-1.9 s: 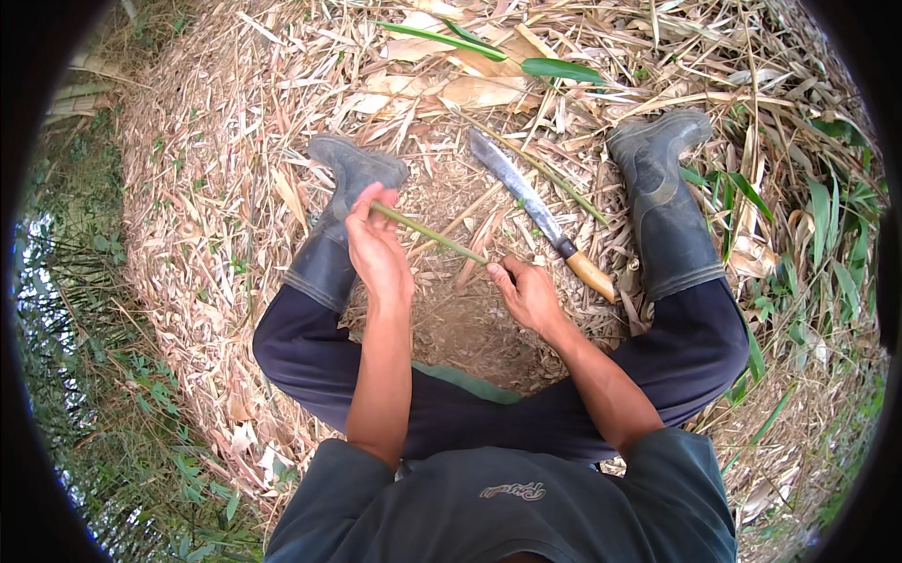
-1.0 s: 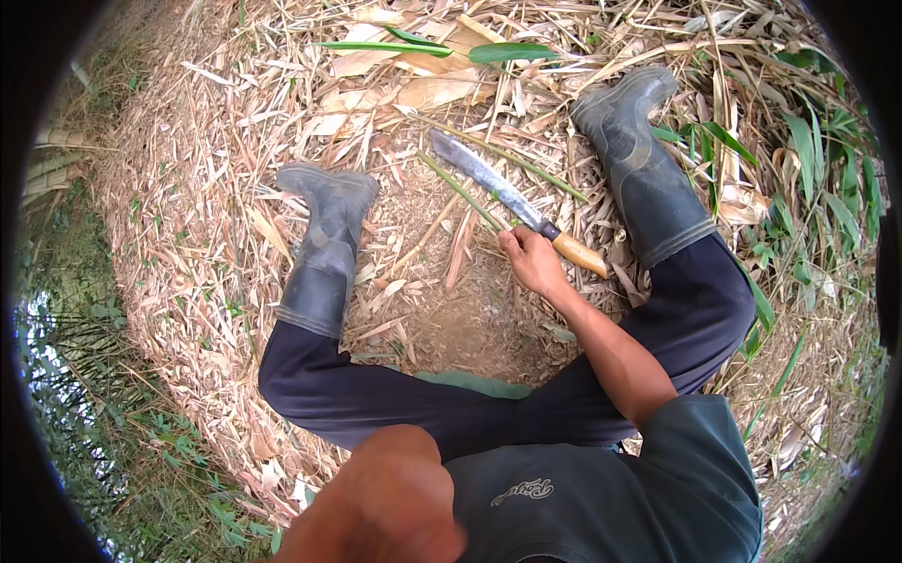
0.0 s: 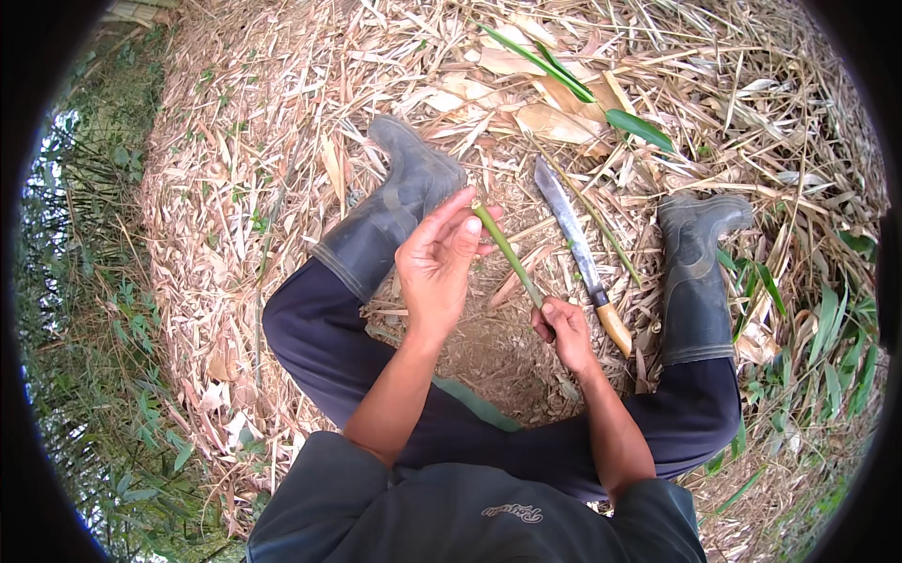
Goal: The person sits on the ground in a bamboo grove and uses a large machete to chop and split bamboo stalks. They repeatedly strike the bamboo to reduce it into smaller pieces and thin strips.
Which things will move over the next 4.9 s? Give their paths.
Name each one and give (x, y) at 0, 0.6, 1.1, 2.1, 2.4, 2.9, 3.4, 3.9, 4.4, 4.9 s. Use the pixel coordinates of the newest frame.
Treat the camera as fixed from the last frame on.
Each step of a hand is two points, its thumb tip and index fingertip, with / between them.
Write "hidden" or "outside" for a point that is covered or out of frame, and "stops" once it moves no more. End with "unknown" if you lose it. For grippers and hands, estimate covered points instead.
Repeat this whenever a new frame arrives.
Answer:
shorter green bamboo stick: (513, 260) (498, 267) (447, 258) (434, 269) (437, 270) (438, 271) (529, 253) (496, 221) (485, 236) (440, 271)
left hand: (474, 221)/(471, 189) (451, 210)/(439, 197) (370, 183)/(378, 181) (359, 205)/(389, 227) (363, 207)/(391, 229) (360, 208)/(390, 225) (485, 248)/(484, 228) (484, 249)/(497, 257) (472, 233)/(489, 235) (377, 196)/(394, 203)
right hand: (546, 302)/(536, 326) (533, 306)/(519, 327) (517, 317)/(513, 339) (488, 310)/(491, 317) (489, 308)/(492, 315) (487, 303)/(491, 317) (586, 270)/(606, 283) (563, 271)/(573, 273) (501, 299)/(506, 325) (478, 321)/(491, 337)

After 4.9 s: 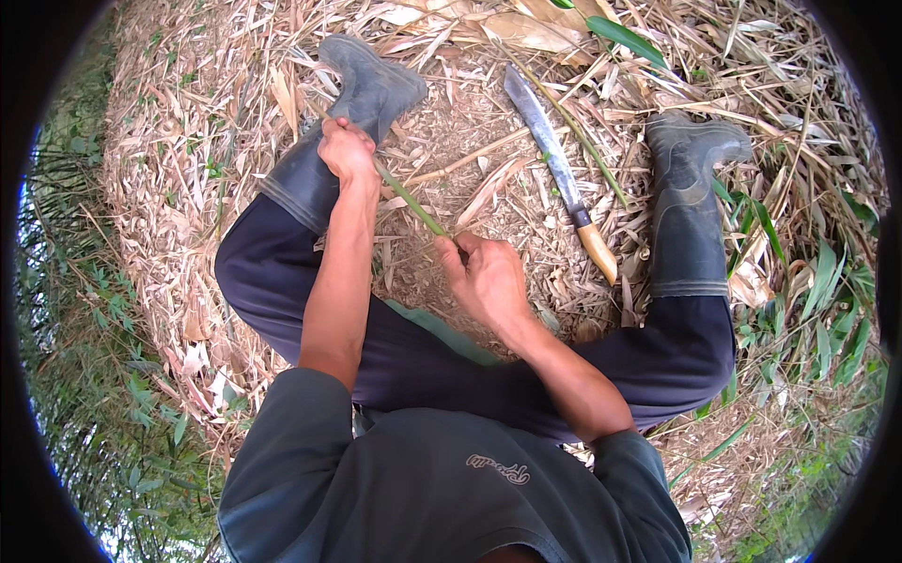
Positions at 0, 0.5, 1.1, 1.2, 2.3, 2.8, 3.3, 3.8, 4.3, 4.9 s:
machete with wooden handle: (562, 175) (562, 175) (558, 169) (560, 170) (429, 418) (434, 428) (433, 429) (432, 431) (419, 298) (431, 415)
shorter green bamboo stick: (399, 190) (436, 203) (431, 326) (442, 335) (467, 357) (472, 360) (474, 358) (469, 360) (464, 375) (464, 350)
left hand: (328, 116)/(346, 121) (417, 179)/(392, 124) (431, 330)/(438, 341) (437, 336)/(444, 347) (477, 369)/(472, 357) (480, 368)/(473, 359) (510, 413)/(473, 369) (517, 416)/(460, 372) (486, 399)/(465, 373) (478, 354)/(467, 347)
right hand: (442, 244)/(458, 263) (477, 258)/(502, 268) (576, 229)/(595, 211) (578, 229)/(597, 215) (494, 344)/(516, 339) (493, 348)/(515, 344) (492, 351)/(510, 345) (487, 349)/(510, 341) (527, 290)/(542, 286) (494, 345)/(511, 336)

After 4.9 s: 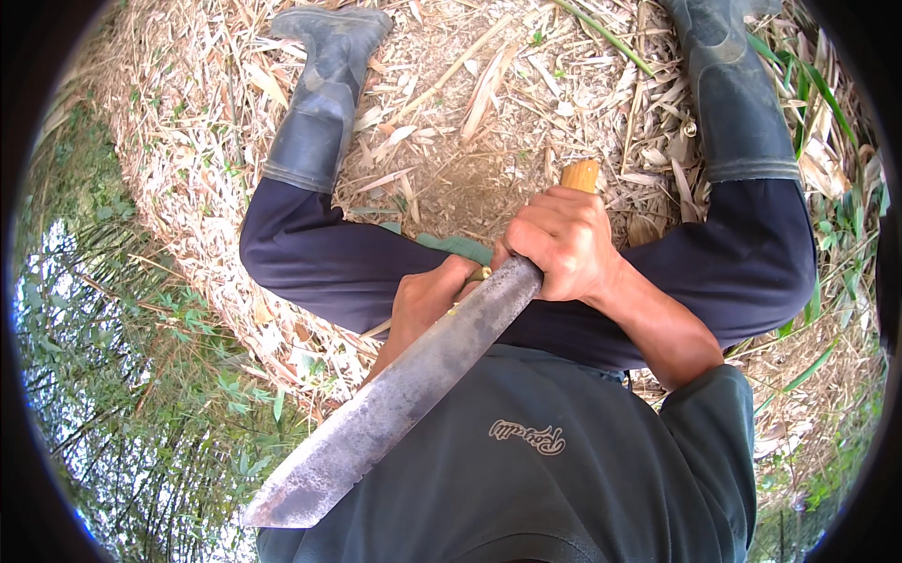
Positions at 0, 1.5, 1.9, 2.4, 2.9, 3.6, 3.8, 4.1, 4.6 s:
machete with wooden handle: (437, 359) (438, 348) (442, 351) (440, 342) (414, 252) (442, 344) (442, 346) (445, 346) (433, 350)
shorter green bamboo stick: (472, 279) (464, 281) (468, 278) (468, 276) (468, 277) (473, 270) (473, 273) (470, 275) (387, 335)
right hand: (505, 268)/(521, 254) (513, 248)/(529, 236) (512, 261)/(527, 246) (508, 251)/(526, 242) (539, 202)/(553, 194) (512, 258)/(528, 243) (508, 259)/(524, 246) (512, 255)/(524, 238) (512, 250)/(524, 238)

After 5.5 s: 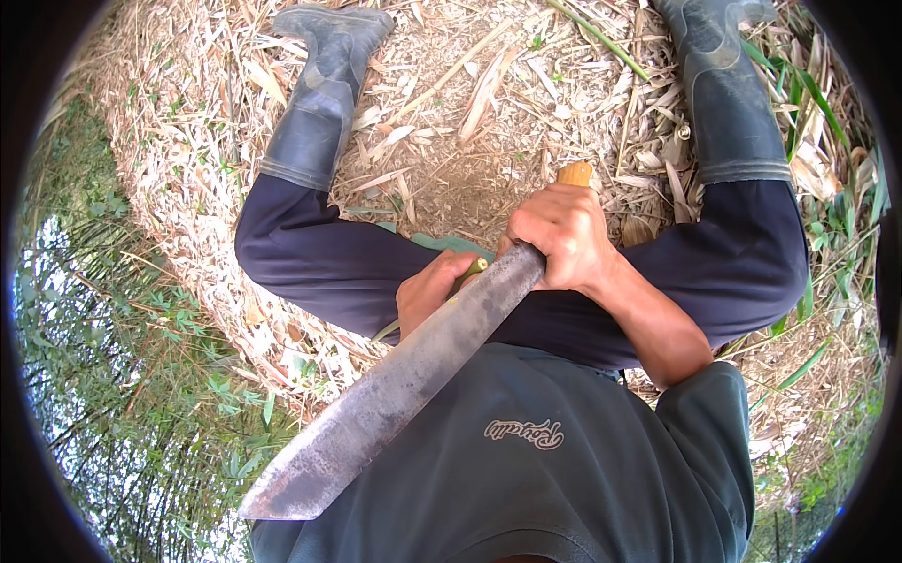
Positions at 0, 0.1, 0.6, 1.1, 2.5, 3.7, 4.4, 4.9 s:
machete with wooden handle: (434, 353) (434, 353) (439, 355) (420, 319) (439, 367) (429, 345) (406, 265) (433, 338)
shorter green bamboo stick: (467, 273) (466, 274) (471, 278) hidden (470, 280) (459, 274) (387, 337) (463, 268)
left hand: (491, 281)/(479, 263) (491, 285)/(479, 266) (488, 290)/(478, 267) (475, 282)/(475, 266) (486, 285)/(479, 267) (476, 274)/(470, 259) (470, 276)/(465, 257) (480, 273)/(475, 255)
right hand: (508, 263)/(521, 246) (508, 263)/(521, 245) (512, 261)/(526, 245) (524, 233)/(538, 219) (514, 269)/(526, 252) (516, 256)/(531, 234) (531, 210)/(544, 203) (520, 251)/(532, 232)

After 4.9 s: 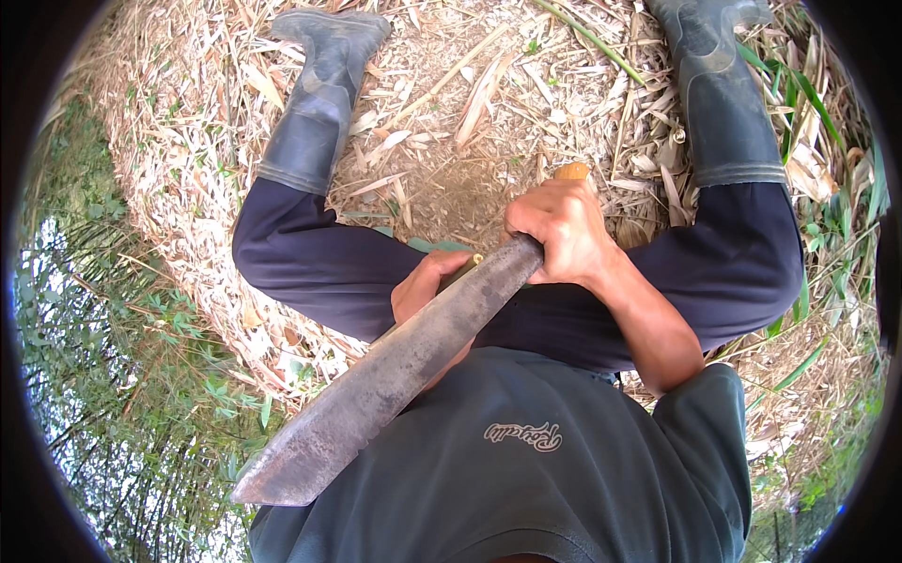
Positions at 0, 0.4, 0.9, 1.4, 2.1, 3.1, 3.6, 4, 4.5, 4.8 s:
machete with wooden handle: (430, 341) (431, 338) (565, 110) (548, 98) stops
shorter green bamboo stick: (459, 272) (456, 275) (368, 281) (487, 169) (506, 155) (473, 142) (466, 141) stops
longer green bamboo stick: (576, 27) (576, 27) (576, 27) (576, 27) (576, 27) (544, 6) (492, 54) (410, 108) (404, 113) (432, 115)
left hand: (476, 276)/(471, 259) (477, 282)/(468, 259) (483, 255)/(457, 260) (526, 270)/(516, 259) (504, 138)/(500, 134) (466, 117)/(464, 113) (431, 110)/(415, 102) (288, 93)/(300, 61) (258, 113)/(262, 111) (285, 121)/(288, 129)
right hand: (516, 255)/(528, 236) (518, 254)/(527, 235) (572, 152)/(588, 157) (535, 147)/(552, 124) (522, 173)/(507, 176) (607, 65)/(614, 67) (530, 113)/(525, 115) (509, 186)/(513, 179) (522, 139)/(519, 138) (541, 109)/(518, 92)

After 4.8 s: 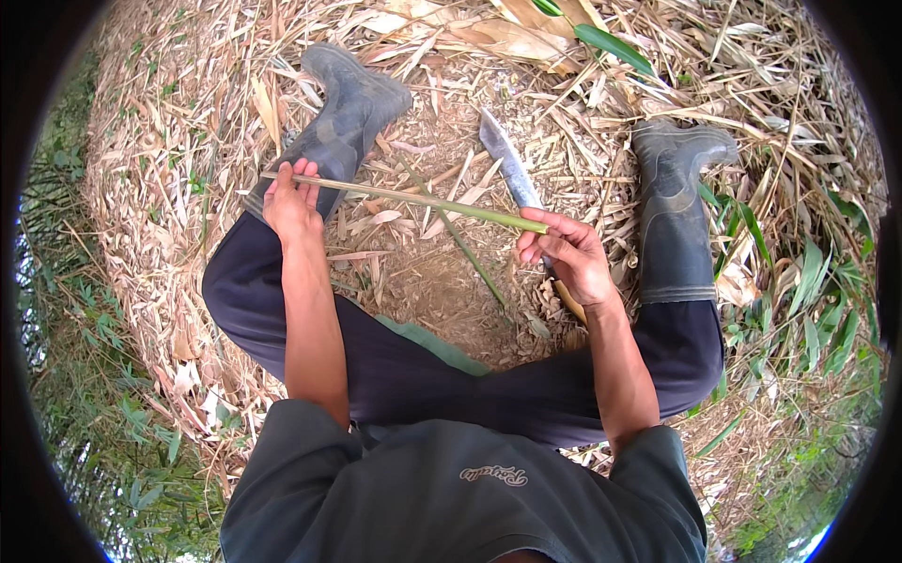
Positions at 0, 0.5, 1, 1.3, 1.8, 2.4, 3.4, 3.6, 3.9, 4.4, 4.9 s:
machete with wooden handle: (530, 205) (530, 205) (530, 205) (532, 225) (542, 212) (450, 192) (420, 293) (420, 301) (427, 310) (427, 300) (401, 284)
longer green bamboo stick: (416, 198) (437, 204) (412, 244) (404, 268) (406, 308) (479, 247) (505, 257) (505, 259) (505, 259) (507, 251) (486, 247)
left hand: (287, 163)/(284, 171) (320, 189)/(328, 211) (534, 215)/(525, 189) (485, 211)/(478, 218) (447, 213)/(473, 233) (505, 248)/(508, 262) (545, 311)/(540, 279) (552, 307)/(541, 284) (557, 313)/(545, 287) (551, 301)/(537, 282) (497, 279)/(499, 268)
right hand: (542, 235)/(523, 213) (575, 221)/(552, 201) (559, 224)/(564, 208) (548, 277)/(575, 251) (559, 258)/(576, 254) (547, 261)/(558, 256) (531, 279)/(548, 268) (534, 276)/(550, 270) (537, 275)/(555, 270) (537, 268)/(553, 261) (523, 278)/(536, 269)

